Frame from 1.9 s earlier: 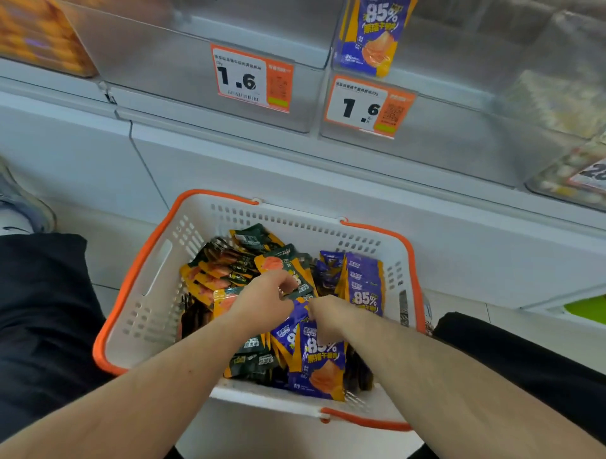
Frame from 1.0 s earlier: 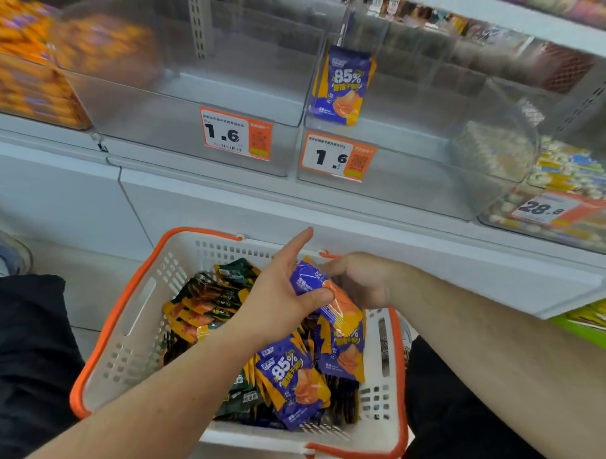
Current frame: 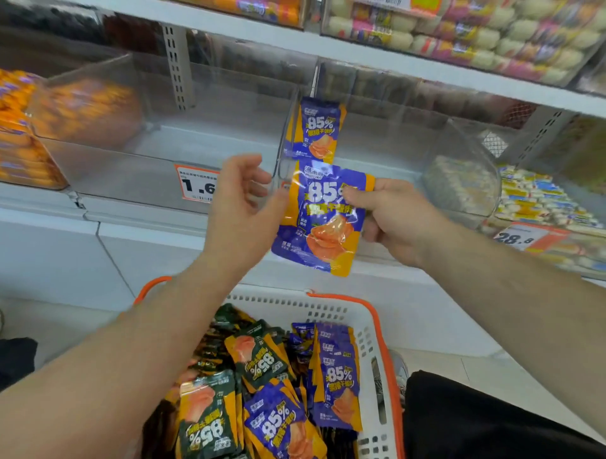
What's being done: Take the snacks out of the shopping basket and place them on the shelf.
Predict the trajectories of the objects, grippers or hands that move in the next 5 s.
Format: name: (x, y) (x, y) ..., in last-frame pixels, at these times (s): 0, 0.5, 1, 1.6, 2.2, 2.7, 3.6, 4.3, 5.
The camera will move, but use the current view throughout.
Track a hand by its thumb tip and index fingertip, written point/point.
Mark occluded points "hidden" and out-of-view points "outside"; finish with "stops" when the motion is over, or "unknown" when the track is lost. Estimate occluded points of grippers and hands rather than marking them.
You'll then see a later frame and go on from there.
purple and yellow snack packet: (324, 218) (352, 148) (318, 137) (316, 137) (317, 138) (315, 137) (316, 164) stops
left hand: (284, 191)/(265, 161) (290, 154)/(289, 147) (289, 150)/(286, 143) (290, 147)/(290, 141) (294, 146)/(290, 138) (297, 144)/(291, 137) (289, 180)/(294, 155) (267, 365)/(273, 338) (264, 385)/(259, 350)
right hand: (339, 194)/(340, 198) (364, 132)/(368, 132) (326, 126)/(330, 127) (323, 125)/(330, 133) (316, 127)/(331, 132) (321, 119)/(334, 132) (316, 163)/(318, 169) (265, 458)/(279, 387) (289, 391)/(294, 379)

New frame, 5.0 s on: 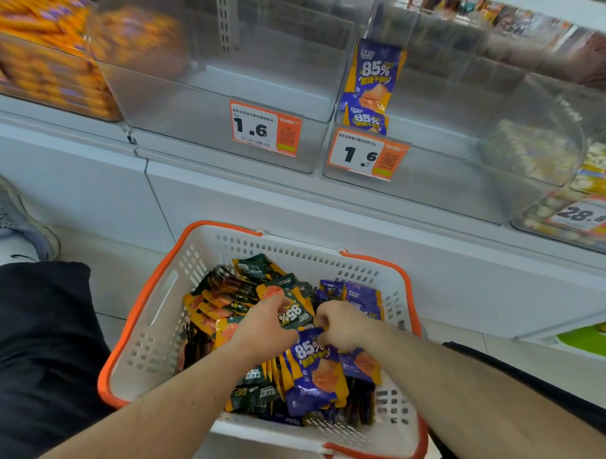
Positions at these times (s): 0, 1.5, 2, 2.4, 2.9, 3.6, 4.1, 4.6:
purple and yellow snack packet: (315, 371) (371, 136) (373, 128) (369, 119) (371, 105) (371, 87) stops
left hand: (296, 329)/(292, 298) (357, 95)/(344, 89) (358, 93)/(342, 85) (360, 93)/(341, 84) (360, 93)/(341, 86) (360, 89)/(343, 85) (356, 89)/(343, 85) (361, 88)/(343, 86)
right hand: (318, 338)/(324, 328) (379, 144)/(378, 142) (376, 137)/(381, 131) (363, 126)/(366, 127) (365, 115)/(367, 112) (364, 100)/(377, 91) (363, 89)/(370, 95) (360, 97)/(372, 100)

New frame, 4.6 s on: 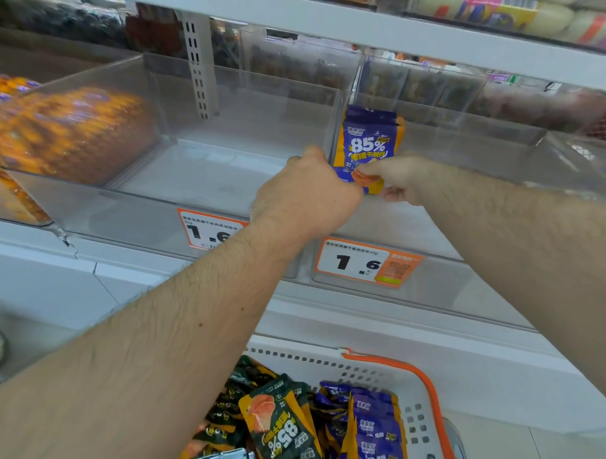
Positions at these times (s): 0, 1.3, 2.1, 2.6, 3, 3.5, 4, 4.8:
purple and yellow snack packet: hidden outside (350, 398) (386, 278) (428, 173) (364, 162) stops
left hand: (352, 172)/(329, 167) outside/(270, 445) outside (342, 310)/(335, 288) (360, 194)/(334, 164) (330, 205)/(322, 182) (333, 202)/(323, 181) (338, 201)/(323, 180)
right hand: (352, 165)/(367, 165) outside (346, 375)/(346, 382) (416, 258)/(427, 269) (454, 163)/(467, 162) (376, 153)/(387, 155) (363, 152)/(381, 160) (364, 141)/(381, 152)

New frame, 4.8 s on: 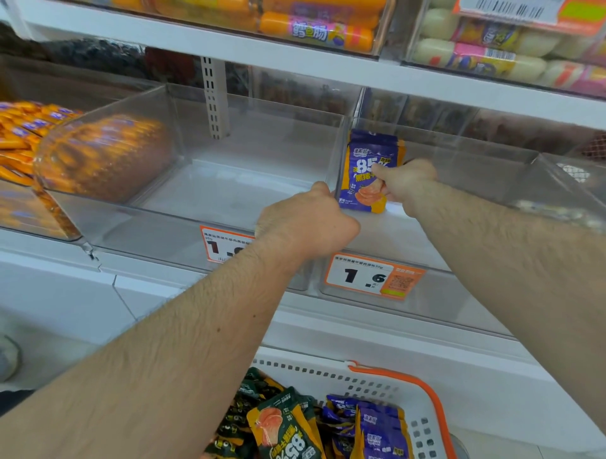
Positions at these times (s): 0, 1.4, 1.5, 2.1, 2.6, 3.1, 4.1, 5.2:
purple and yellow snack packet: outside outside outside outside outside outside (432, 192) (372, 185)
left hand: (346, 219)/(332, 200) outside/(297, 424) outside/(292, 446) outside outside outside/(314, 442) (349, 216)/(331, 198) (349, 209)/(333, 194)
right hand: (368, 163)/(384, 173) outside outside outside (339, 430)/(337, 440) (356, 408)/(360, 412) (432, 184)/(450, 184) (369, 175)/(389, 181)

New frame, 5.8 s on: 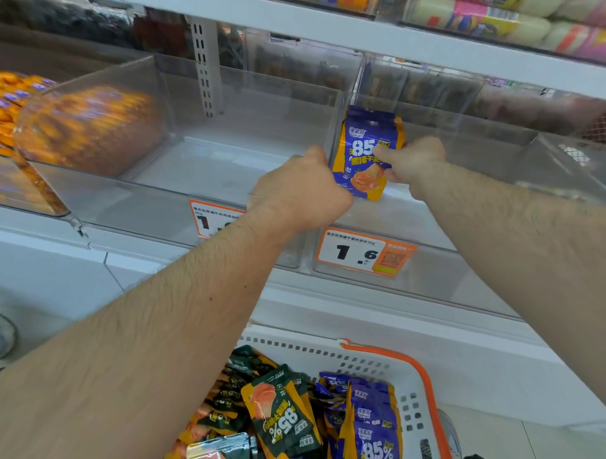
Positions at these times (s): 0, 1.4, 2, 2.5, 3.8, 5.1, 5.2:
purple and yellow snack packet: (365, 161) (364, 174) stops
purple and yellow snack packet: hidden outside (336, 455) (321, 390) (365, 165) (364, 272) (364, 272)
left hand: (342, 185)/(327, 167) (279, 457)/(286, 421) outside/(260, 435) (306, 408)/(306, 383) (327, 197)/(316, 178) (283, 442)/(283, 392) (281, 447)/(280, 396)
right hand: (367, 145)/(385, 158) outside (340, 452)/(344, 456) (330, 385)/(328, 382) (369, 161)/(375, 164) outside/(317, 448) outside/(315, 457)

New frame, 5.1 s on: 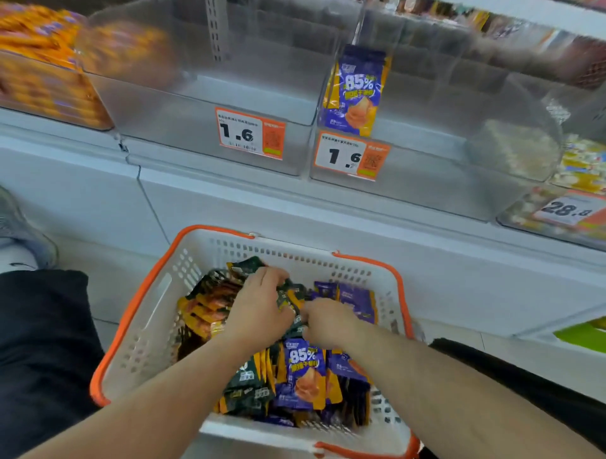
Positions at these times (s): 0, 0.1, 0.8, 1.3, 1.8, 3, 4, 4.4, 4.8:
purple and yellow snack packet: (303, 373) (303, 373) (295, 382) (302, 378) (324, 277) (355, 138) (348, 137) stops
left hand: (285, 301)/(286, 271) (284, 306)/(283, 275) (287, 323)/(288, 292) (279, 336)/(277, 307) (302, 308)/(312, 290) (332, 103)/(308, 110) (333, 104)/(309, 110) (339, 104)/(315, 86) (296, 275)/(297, 258)
right hand: (310, 326)/(311, 321) (315, 354)/(309, 334) (312, 377)/(307, 332) (311, 365)/(324, 360) (323, 247)/(331, 253) (361, 140)/(368, 139) (345, 154)/(351, 149) (377, 108)/(391, 106) (308, 259)/(310, 261)

